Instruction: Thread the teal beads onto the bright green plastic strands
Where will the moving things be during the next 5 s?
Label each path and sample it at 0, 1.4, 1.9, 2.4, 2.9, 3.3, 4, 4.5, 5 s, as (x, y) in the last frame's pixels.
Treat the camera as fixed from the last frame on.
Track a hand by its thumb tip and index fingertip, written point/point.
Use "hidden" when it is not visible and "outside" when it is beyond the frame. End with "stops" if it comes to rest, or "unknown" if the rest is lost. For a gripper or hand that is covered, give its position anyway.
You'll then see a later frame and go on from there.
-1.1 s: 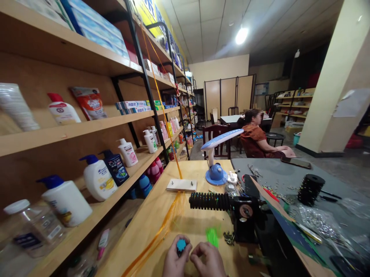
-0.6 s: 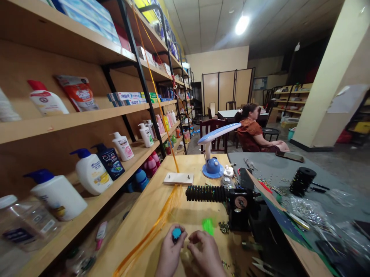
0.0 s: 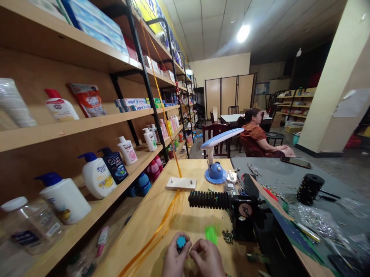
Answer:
teal gear-shaped spool: (181, 242) (204, 252) (203, 255) (206, 252) (210, 254) (211, 254) (210, 253) (206, 247) (205, 252)
dark blue-handled pliers: hidden outside outside (236, 261) (232, 260) (232, 260) (233, 260) outside outside
left hand: (191, 240)/(187, 242) (214, 253)/(211, 248) (214, 255)/(211, 257) (215, 252)/(214, 254) (214, 252)/(217, 255) (215, 252)/(217, 255) (216, 251)/(217, 254) (220, 250)/(214, 252) (220, 255)/(214, 257)
right hand: (193, 251)/(191, 255) (212, 242)/(209, 247) (264, 259)/(251, 250) (236, 239)/(229, 269) (231, 240)/(226, 266) (230, 237)/(227, 266) (233, 237)/(228, 265) (247, 254)/(246, 248) (220, 243)/(219, 252)

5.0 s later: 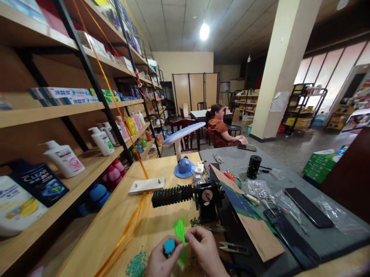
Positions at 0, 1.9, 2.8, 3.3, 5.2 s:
teal gear-shaped spool: (169, 246) (159, 247) (158, 249) (154, 240) (132, 235)
left hand: (183, 242)/(180, 246) (166, 244)/(165, 253) (167, 245)/(168, 250) (163, 236)/(163, 239) (146, 227)/(143, 236)

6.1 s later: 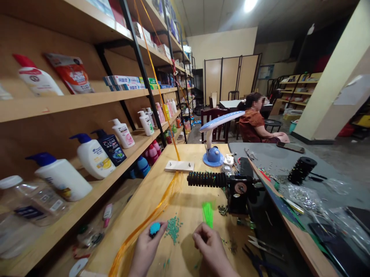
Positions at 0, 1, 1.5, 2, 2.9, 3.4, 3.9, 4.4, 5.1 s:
teal gear-shaped spool: (155, 229) (165, 239) (178, 236) (179, 236) (181, 234) (178, 235) (178, 221) (189, 226) (187, 223)
left hand: (168, 225)/(166, 226) (175, 235)/(175, 244) (188, 235)/(188, 242) (189, 235)/(188, 243) (191, 234)/(191, 240) (191, 233)/(189, 236) (191, 220)/(188, 223) (200, 224)/(198, 225) (201, 225)/(196, 221)
right hand: (193, 234)/(196, 241) (187, 245)/(191, 248) (191, 238)/(194, 246) (189, 239)/(194, 246) (192, 235)/(195, 244) (195, 232)/(194, 238) (197, 225)/(194, 223) (204, 217)/(205, 223) (201, 226)/(205, 236)

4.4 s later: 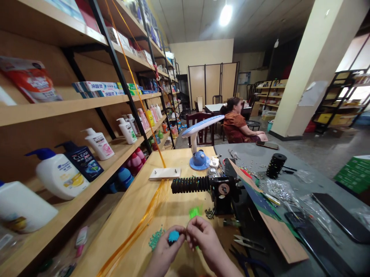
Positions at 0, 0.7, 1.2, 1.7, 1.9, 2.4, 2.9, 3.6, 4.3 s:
right hand: (188, 224)/(190, 231) (186, 234)/(191, 243) (185, 236)/(189, 244) (184, 236)/(189, 243) (185, 237)/(190, 244) (185, 237)/(190, 244) (186, 236)/(190, 243) (188, 235)/(192, 242) (190, 236)/(189, 239)

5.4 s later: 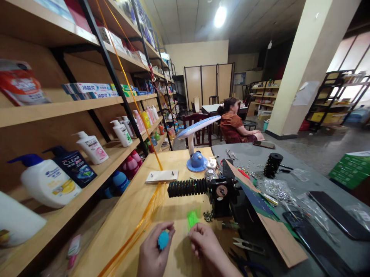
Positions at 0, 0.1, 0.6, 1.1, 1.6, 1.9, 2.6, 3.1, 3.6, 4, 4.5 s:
teal gear-shaped spool: (164, 240) (177, 243) (165, 228) (171, 238) (174, 241) (173, 243) (170, 237) (169, 235) (164, 236) (163, 236) (167, 238)
orange-handled needle tool: hidden hidden hidden hidden hidden hidden hidden hidden outside outside (190, 248)
left hand: (174, 230)/(173, 226) (182, 237)/(184, 230) (180, 226)/(175, 221) (182, 234)/(180, 240) (185, 233)/(183, 239) (186, 236)/(186, 240) (182, 233)/(180, 241) (180, 232)/(177, 244) (175, 236)/(172, 240) (174, 233)/(172, 243) (177, 234)/(176, 245)
right hand: (189, 233)/(191, 236) (187, 231)/(190, 234) (180, 230)/(183, 229) (190, 231)/(190, 236) (187, 236)/(189, 243) (183, 232)/(189, 241) (184, 237)/(186, 241) (181, 240)/(184, 243) (214, 241)/(213, 243) outside (189, 248)/(190, 256)

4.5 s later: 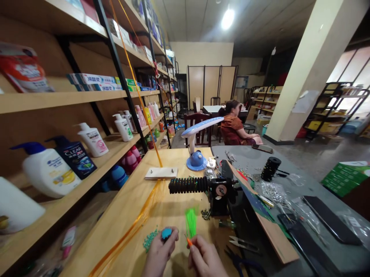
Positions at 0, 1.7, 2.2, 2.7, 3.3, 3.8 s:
teal gear-shaped spool: (166, 233) (172, 229) (177, 236) (172, 237) (175, 240) (181, 247)
orange-handled needle tool: (190, 242) (189, 241) (187, 237) (188, 239) (194, 243) (197, 252)
left hand: (177, 229)/(174, 240) (183, 229)/(177, 238) (179, 235)/(181, 236) (181, 232)/(178, 242) (187, 237)/(184, 244) (195, 249)/(191, 254)
right hand: (187, 243)/(188, 251) (190, 248)/(182, 244) (189, 241)/(184, 238) (188, 243)/(188, 247) (191, 245)/(192, 250) (200, 254)/(196, 259)

